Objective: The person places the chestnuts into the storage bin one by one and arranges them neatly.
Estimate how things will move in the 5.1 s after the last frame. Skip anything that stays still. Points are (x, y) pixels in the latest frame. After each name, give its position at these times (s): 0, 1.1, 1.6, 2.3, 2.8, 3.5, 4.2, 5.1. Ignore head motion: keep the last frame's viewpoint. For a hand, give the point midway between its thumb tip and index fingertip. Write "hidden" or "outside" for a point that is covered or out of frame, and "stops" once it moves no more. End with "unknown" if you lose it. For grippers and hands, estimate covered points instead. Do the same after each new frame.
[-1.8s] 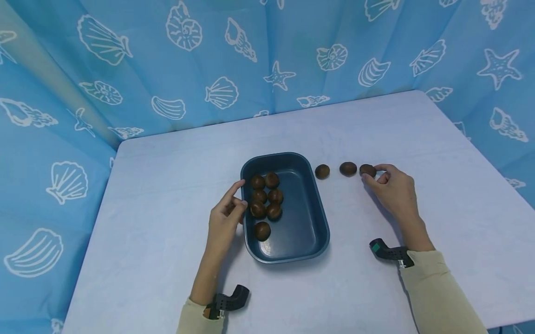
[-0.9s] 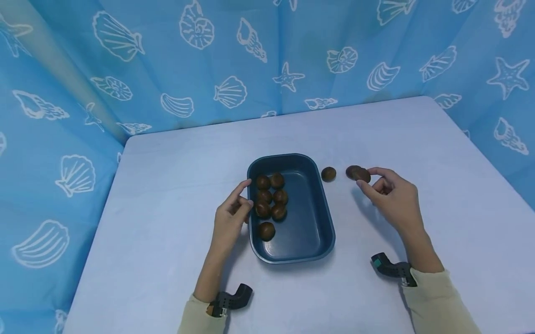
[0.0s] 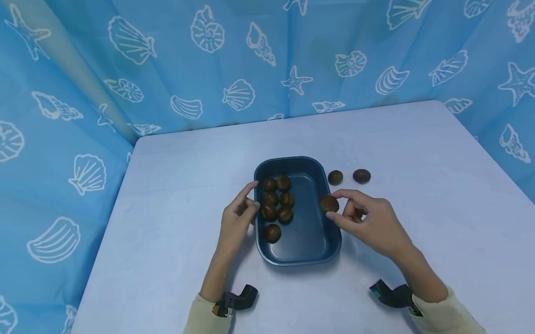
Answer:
brown chestnut: (329, 203) (289, 223) (288, 227) (288, 229) (291, 230) stops
right hand: (333, 206) (293, 224) (291, 226) (292, 228) (291, 226) (333, 184) (341, 179) (338, 178)

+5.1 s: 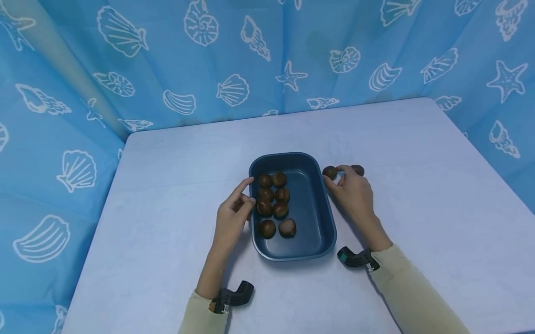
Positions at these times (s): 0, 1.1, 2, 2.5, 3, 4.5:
brown chestnut: (330, 173) (336, 175) (323, 184) (317, 190) (306, 198) (285, 223)
right hand: (332, 174) (337, 176) (325, 186) (319, 191) (309, 200) (286, 224)

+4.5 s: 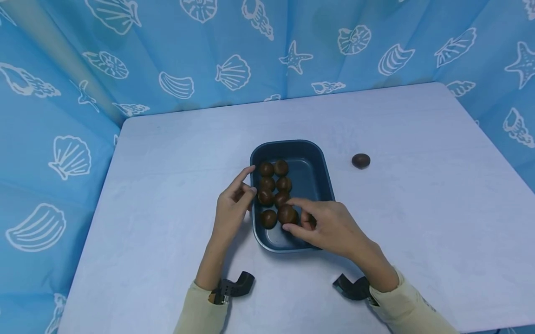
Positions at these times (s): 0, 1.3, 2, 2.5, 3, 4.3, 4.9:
brown chestnut: (288, 215) (274, 232) (275, 235) stops
right hand: (289, 216) (277, 231) (277, 232) (278, 224) (298, 200) (356, 163) (362, 161)

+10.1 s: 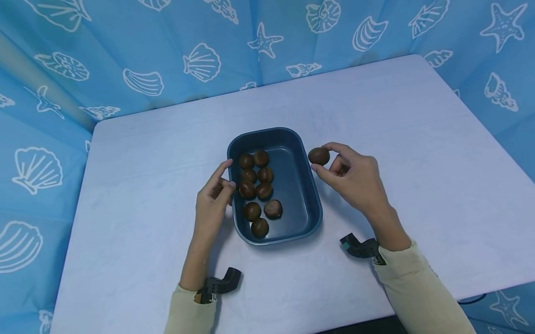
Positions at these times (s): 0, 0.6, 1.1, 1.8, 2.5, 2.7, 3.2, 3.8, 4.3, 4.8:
brown chestnut: (318, 156) (312, 161) (308, 165) (300, 176) (295, 183) (292, 188) (282, 199) (271, 216) (273, 222) (274, 232)
right hand: (320, 160) (313, 166) (310, 169) (302, 179) (297, 185) (294, 189) (284, 199) (273, 214) (272, 221) (272, 225)

